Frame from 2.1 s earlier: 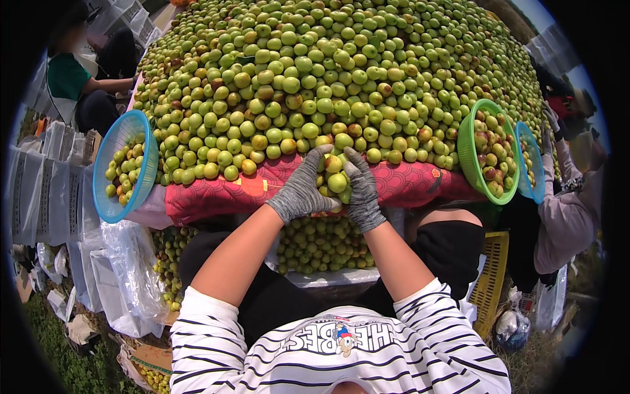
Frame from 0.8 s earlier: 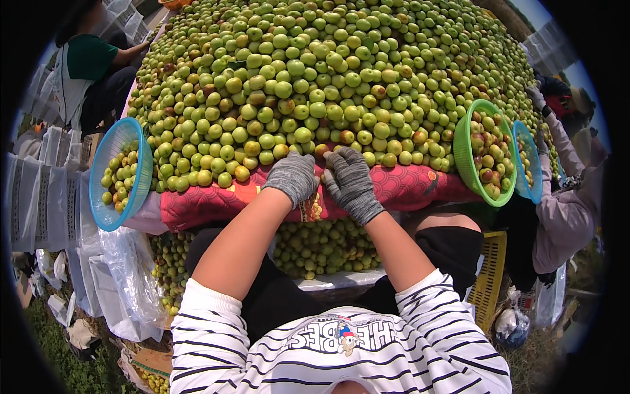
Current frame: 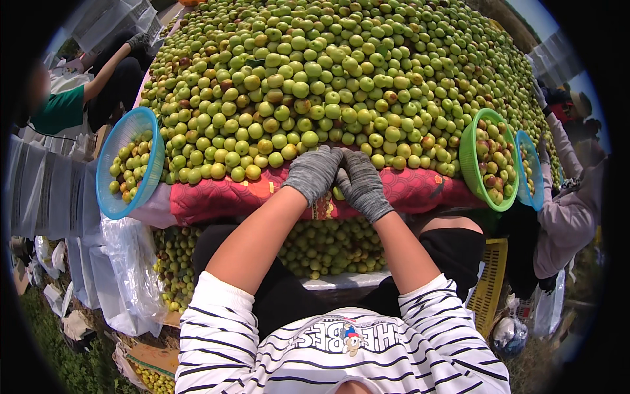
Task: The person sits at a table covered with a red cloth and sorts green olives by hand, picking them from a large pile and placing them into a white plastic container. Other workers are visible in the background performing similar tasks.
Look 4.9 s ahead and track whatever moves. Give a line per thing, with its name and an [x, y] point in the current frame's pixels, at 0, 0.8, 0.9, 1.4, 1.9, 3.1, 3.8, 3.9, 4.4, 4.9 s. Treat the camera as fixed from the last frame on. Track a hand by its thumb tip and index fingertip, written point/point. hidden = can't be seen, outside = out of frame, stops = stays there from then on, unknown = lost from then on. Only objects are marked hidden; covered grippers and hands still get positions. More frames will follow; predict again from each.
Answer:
yellow-green olive with brown patch: hidden [303, 120] [308, 139] [301, 216] hidden hidden hidden hidden hidden hidden
left hand: [332, 169]/[335, 155] [296, 186]/[287, 166] [286, 190]/[276, 170] [208, 259]/[182, 231] [121, 158]/[117, 160] [347, 196]/[335, 143] [311, 214]/[309, 187] [294, 174]/[284, 148] [318, 168]/[304, 132] [313, 208]/[283, 153]
right hand: [339, 169]/[343, 150] [302, 130]/[307, 111] [302, 147]/[306, 128] [292, 238]/[290, 204] [348, 193]/[349, 177] [351, 156]/[348, 145] [334, 201]/[336, 197] [336, 163]/[340, 151] [327, 158]/[330, 134] [362, 160]/[367, 146]

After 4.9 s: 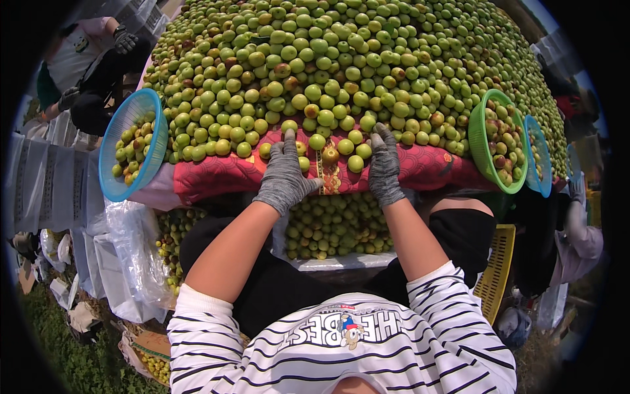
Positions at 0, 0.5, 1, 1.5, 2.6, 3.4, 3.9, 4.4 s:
handful of green olives: hidden [331, 123] [335, 129] [342, 152] hidden hidden hidden hidden
left hand: [320, 184]/[289, 129] [333, 158]/[307, 101] [335, 156]/[321, 104] [344, 178]/[337, 126] [297, 139]/[295, 121] [278, 121]/[272, 108] [267, 124]/[251, 93] [268, 109]/[253, 95]
right hand: [370, 136]/[375, 123] [359, 112]/[353, 99] [350, 114]/[340, 101] [356, 141]/[347, 125] [314, 250]/[306, 224] [305, 223]/[311, 197] [346, 239]/[337, 221] [350, 248]/[357, 229]

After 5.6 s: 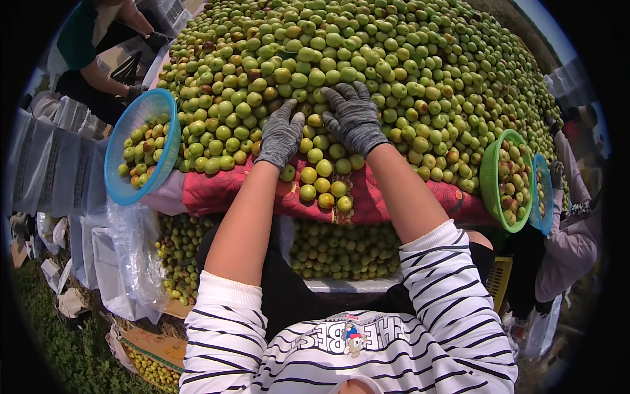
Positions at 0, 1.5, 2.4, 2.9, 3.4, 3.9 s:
yellow-green olives: hidden hidden hidden [309, 124] [297, 140] hidden
left hand: [300, 115]/[291, 101] [294, 117]/[295, 109] [335, 188]/[332, 159] [298, 112]/[310, 114] [310, 133]/[307, 133] [305, 138]/[299, 126]
right hand: [328, 117]/[329, 91] [407, 113]/[417, 100] [370, 154]/[369, 141] [331, 122]/[346, 117] [358, 125]/[364, 111] [416, 103]/[424, 91]

